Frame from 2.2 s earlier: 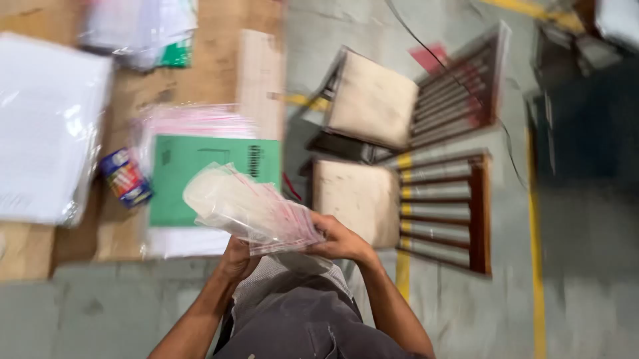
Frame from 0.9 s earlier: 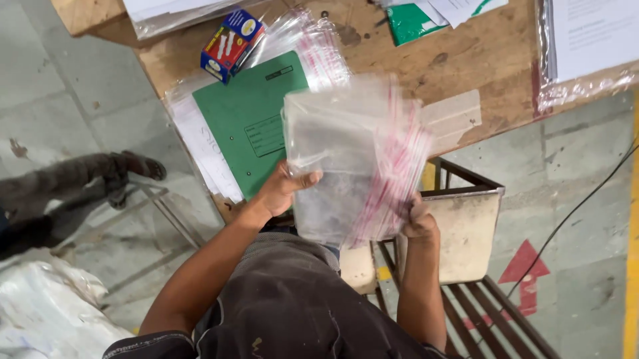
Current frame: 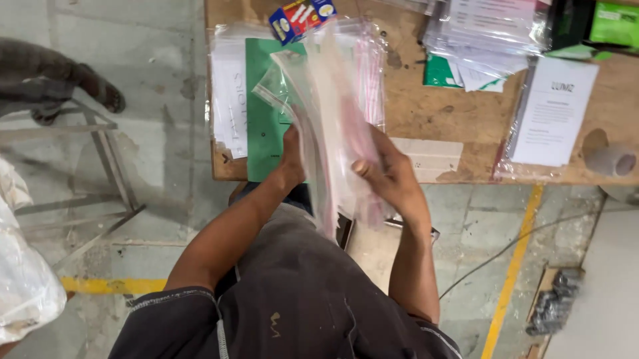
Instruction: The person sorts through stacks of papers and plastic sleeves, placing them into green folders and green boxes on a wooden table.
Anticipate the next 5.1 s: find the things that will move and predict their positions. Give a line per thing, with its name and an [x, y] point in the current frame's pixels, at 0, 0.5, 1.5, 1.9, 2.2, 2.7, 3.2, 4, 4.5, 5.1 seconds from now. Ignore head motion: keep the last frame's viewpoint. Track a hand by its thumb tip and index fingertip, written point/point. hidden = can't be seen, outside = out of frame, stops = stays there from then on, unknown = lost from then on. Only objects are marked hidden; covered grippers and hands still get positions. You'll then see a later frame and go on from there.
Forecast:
stack of large clear plastic bags with pink strips: [329, 130] [335, 108] [341, 105] [334, 101] [333, 104] [328, 103] [328, 108] [318, 120] [316, 131] [313, 143]
left hand: [298, 110]/[328, 111] [306, 96]/[332, 103] [291, 120]/[251, 103] [289, 126]/[256, 106] [288, 131]/[255, 110] [285, 132]/[250, 111] [285, 129]/[254, 112] [276, 112]/[253, 93] [269, 123]/[248, 97] [247, 126]/[254, 129]
right hand: [351, 164]/[360, 124] [407, 145]/[409, 138] [394, 126]/[399, 111] [354, 124]/[412, 103] [341, 131]/[395, 108] [336, 120]/[335, 109] [325, 127]/[349, 100] [302, 95]/[292, 56] [368, 103]/[351, 80] [349, 153]/[323, 144]

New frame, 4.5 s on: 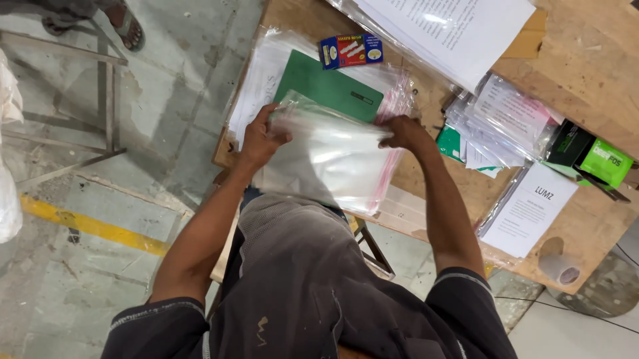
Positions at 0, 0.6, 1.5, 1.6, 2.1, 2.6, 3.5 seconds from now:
stack of large clear plastic bags with pink strips: [327, 157] [321, 167] [302, 182] [304, 181] [381, 205] [398, 269] [517, 292]
left hand: [289, 136]/[278, 105] [267, 129]/[272, 135] [267, 161]/[240, 127] [269, 157]/[244, 123] [339, 200]/[346, 186] [367, 271]/[368, 256] [497, 311]/[495, 295]
right hand: [381, 148]/[374, 121] [349, 188]/[330, 172] [334, 179]/[335, 166] [332, 185]/[329, 170] [408, 247]/[467, 269] [369, 279]/[378, 274] [488, 309]/[485, 302]

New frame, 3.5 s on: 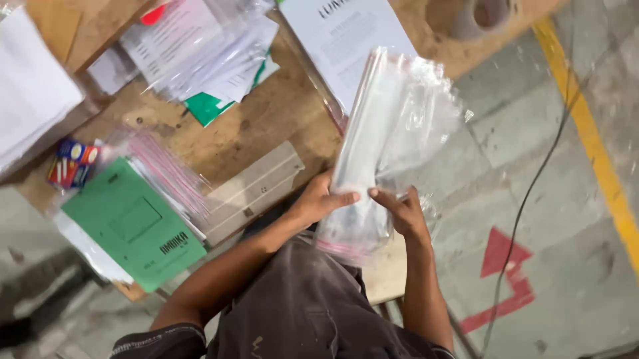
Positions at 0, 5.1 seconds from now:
left hand: [358, 196]/[358, 176] [229, 287]/[231, 284]

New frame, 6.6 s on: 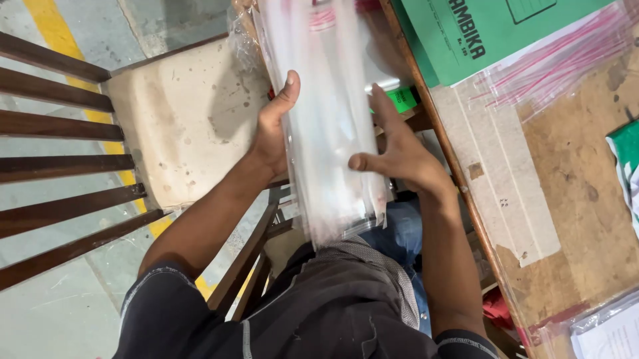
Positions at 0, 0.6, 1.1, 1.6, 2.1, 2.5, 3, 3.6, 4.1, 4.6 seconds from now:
stack of large clear plastic bags with pink strips: [327, 125] [299, 103] [257, 127] [258, 122] [246, 133] [225, 133] [172, 122] [168, 83] [290, 85] [321, 149]
stack of small clear plastic bags: [379, 60] [379, 60] [379, 60] [379, 60] [379, 60] [344, 34] outside [533, 17] [601, 96] [251, 74]
left hand: [295, 78]/[333, 80] [251, 134]/[246, 114] [214, 147]/[209, 126] [220, 154]/[215, 132] [201, 157]/[202, 160] [180, 160]/[177, 143] [133, 151]/[129, 145] [107, 66]/[88, 31] [261, 120]/[250, 106] [288, 160]/[289, 151]
right hand: [347, 171]/[371, 89] [359, 142]/[364, 108] [341, 127]/[335, 115] [350, 106]/[356, 80] [366, 91]/[346, 65] [372, 77]/[367, 58] [392, 54]/[391, 28] [506, 54]/[502, 79] [631, 160]/[634, 165] [309, 95]/[309, 87]

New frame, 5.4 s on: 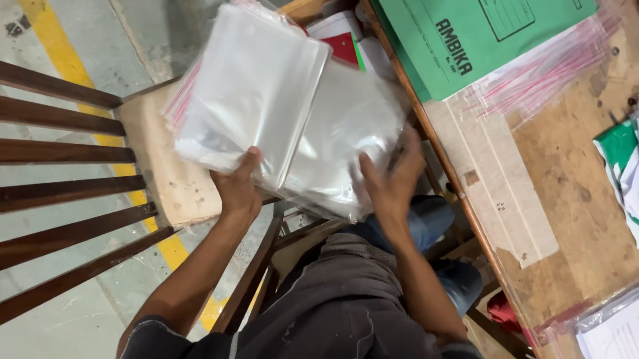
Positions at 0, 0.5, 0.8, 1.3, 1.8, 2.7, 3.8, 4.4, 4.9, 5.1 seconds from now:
stack of large clear plastic bags with pink strips: [324, 135] [322, 140] [329, 156] [368, 178] [350, 170] [192, 123] [168, 127] [174, 124] [178, 127] [178, 128]
stack of small clear plastic bags: [255, 95] [259, 117] [296, 146] hidden hidden hidden hidden hidden hidden hidden
red HARDWARE label packet: [341, 48] [341, 48] [341, 48] [341, 48] [341, 48] [341, 48] [328, 61] [356, 29] [319, 58] [320, 67]
green label sheet: [359, 56] [359, 56] [359, 56] [359, 56] [359, 56] [359, 56] [329, 119] [329, 118] [329, 117] [338, 120]
left hand: [256, 150]/[231, 136] [253, 165]/[237, 152] [270, 185]/[257, 166] [330, 231]/[358, 228] [292, 235]/[280, 172] [163, 189]/[171, 178] [144, 187]/[160, 198] [151, 185]/[168, 188] [157, 182]/[170, 174] [156, 183]/[172, 173]
right hand: [359, 154]/[405, 131] [369, 167]/[365, 163] [363, 183]/[356, 166] [434, 193]/[397, 173] [357, 199]/[352, 202] [280, 148]/[278, 128] [354, 91]/[342, 57] [370, 74]/[376, 67] [325, 48]/[326, 35] [332, 23]/[345, 6]

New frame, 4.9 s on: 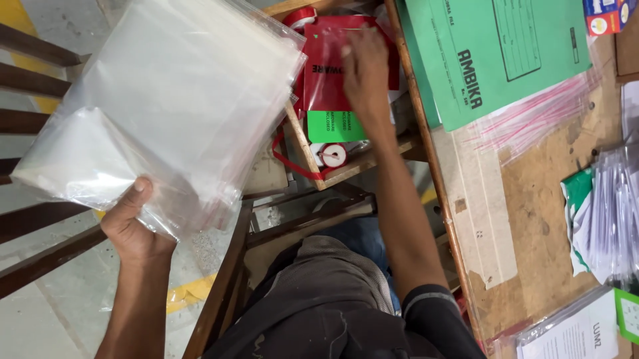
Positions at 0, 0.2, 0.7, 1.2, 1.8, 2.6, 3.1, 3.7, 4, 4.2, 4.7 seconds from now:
stack of large clear plastic bags with pink strips: [170, 118] [170, 119] [173, 122] [158, 118] [169, 110] [156, 110] [302, 115] [360, 80] [368, 80] [363, 85] [358, 94]
red HARDWARE label packet: [339, 65] [332, 71] [334, 70] [344, 71] [343, 94] [364, 90] [394, 80] hidden hidden hidden hidden
green label sheet: [334, 126] [339, 127] [335, 126] [348, 127] [357, 148] [384, 140] [431, 154] stops
left hand: [140, 183]/[154, 172] [139, 184]/[156, 171] [146, 186]/[162, 178] [137, 193]/[149, 188] [141, 187]/[157, 182] [134, 184]/[152, 173] [262, 154]/[258, 136] [349, 102]/[315, 61] [359, 88]/[309, 55] [367, 107]/[310, 76] [341, 149]/[285, 112]
right hand: [343, 53]/[345, 37] [351, 25]/[365, 9] [373, 27]/[382, 24] [371, 24]/[374, 20] [370, 32]/outside [305, 95]/[299, 65] [430, 115]/[381, 101] [360, 144]/[387, 123] [353, 152]/[368, 126] [348, 154]/[368, 126] [350, 190]/[369, 175]

